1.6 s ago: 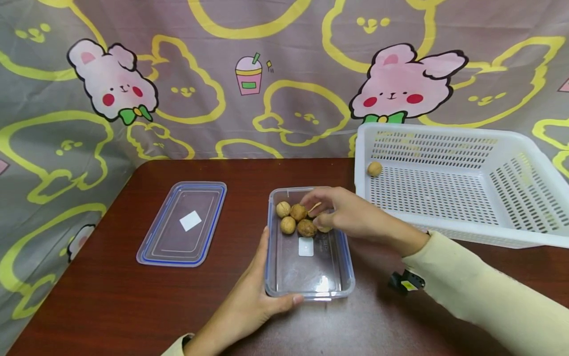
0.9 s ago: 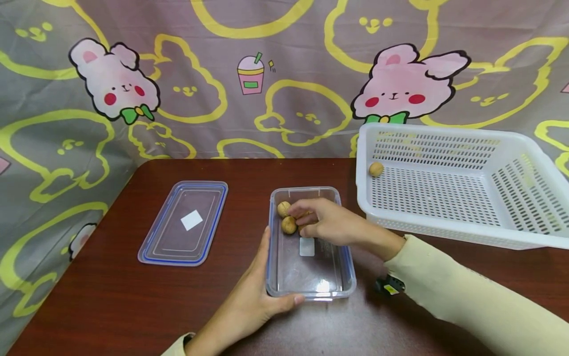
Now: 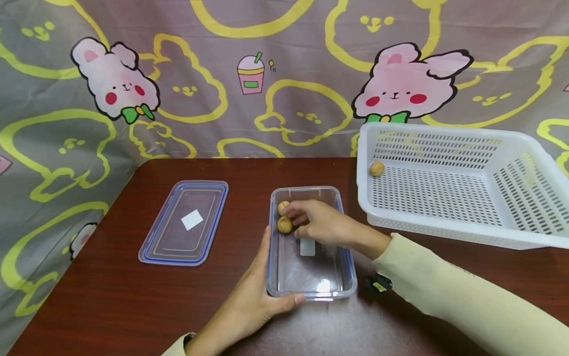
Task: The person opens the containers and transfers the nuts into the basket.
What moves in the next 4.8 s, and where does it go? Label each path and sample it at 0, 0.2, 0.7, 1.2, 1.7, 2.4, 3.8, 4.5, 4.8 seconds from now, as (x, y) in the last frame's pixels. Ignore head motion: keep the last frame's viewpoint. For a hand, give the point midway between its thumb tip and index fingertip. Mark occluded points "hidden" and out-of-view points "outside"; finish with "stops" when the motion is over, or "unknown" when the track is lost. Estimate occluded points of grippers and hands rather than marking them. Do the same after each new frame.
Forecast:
small light tan walnut: (284, 225) (285, 229) (283, 237) (282, 239) (285, 227) (310, 196) (399, 150) (398, 168) (398, 171)
right hand: (288, 225) (287, 228) (283, 241) (280, 243) (282, 230) (307, 198) (396, 148) (394, 165) (394, 169)

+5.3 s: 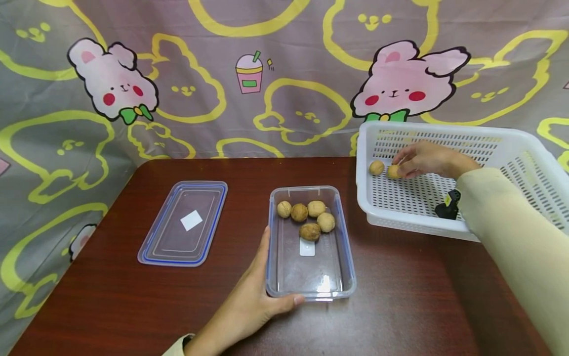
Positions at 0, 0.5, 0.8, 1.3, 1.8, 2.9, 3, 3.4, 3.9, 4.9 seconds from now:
large dark brown walnut: (309, 231) (309, 231) (309, 231) (309, 231) (309, 231) (309, 231) (309, 231) (306, 230) (303, 231) (286, 243)
right hand: (395, 168) (398, 150) (398, 136) (379, 139) (350, 163) (306, 219) (302, 222) (298, 227) (297, 227) (287, 244)

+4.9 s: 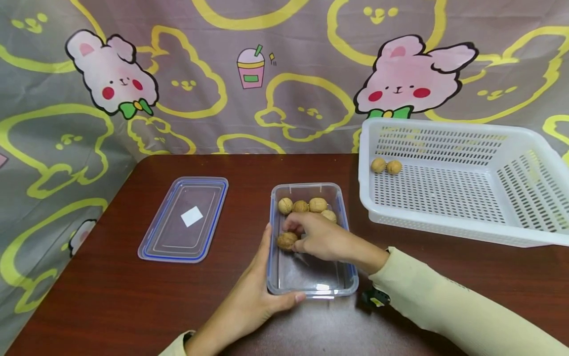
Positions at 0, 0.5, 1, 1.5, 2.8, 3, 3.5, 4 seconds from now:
large dark brown walnut: (287, 241) (287, 242) (287, 240) (291, 229) (384, 143) (398, 136) (422, 144) (420, 148)
right hand: (288, 242) (285, 245) (282, 246) (284, 233) (386, 138) (401, 131) (423, 137) (418, 143)

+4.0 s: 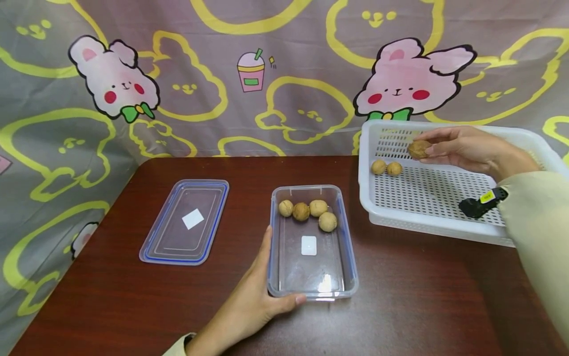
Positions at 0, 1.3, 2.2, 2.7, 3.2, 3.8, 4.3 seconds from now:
large dark brown walnut: (420, 149) (412, 172) stops
right hand: (417, 145) (412, 166) (419, 143) (401, 132) (365, 152) (327, 186) (306, 201)

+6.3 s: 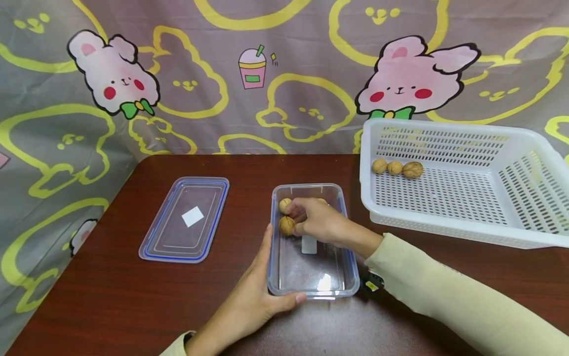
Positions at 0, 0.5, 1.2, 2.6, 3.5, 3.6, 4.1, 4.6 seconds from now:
round medium brown walnut: (287, 225) (286, 227) (287, 224) (378, 144) (398, 148) (396, 151) (390, 169) (385, 177)
right hand: (288, 225) (286, 228) (283, 223) (378, 138) (398, 144) (395, 148) (385, 171) (379, 176)

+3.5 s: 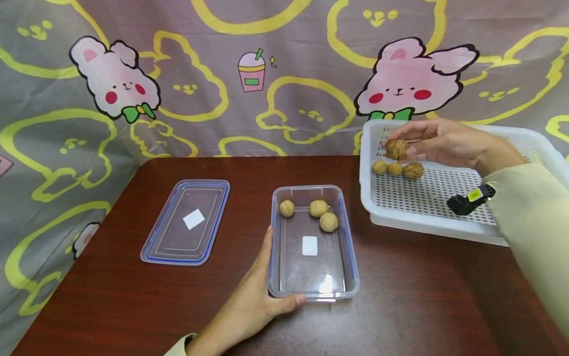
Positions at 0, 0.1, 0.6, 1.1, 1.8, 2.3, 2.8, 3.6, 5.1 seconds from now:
round medium brown walnut: (397, 149) (395, 152) (389, 170) (385, 178) (380, 182) stops
right hand: (397, 145) (395, 149) (385, 172) (378, 177) (381, 176) (381, 168) (378, 151) (346, 161) (295, 202)

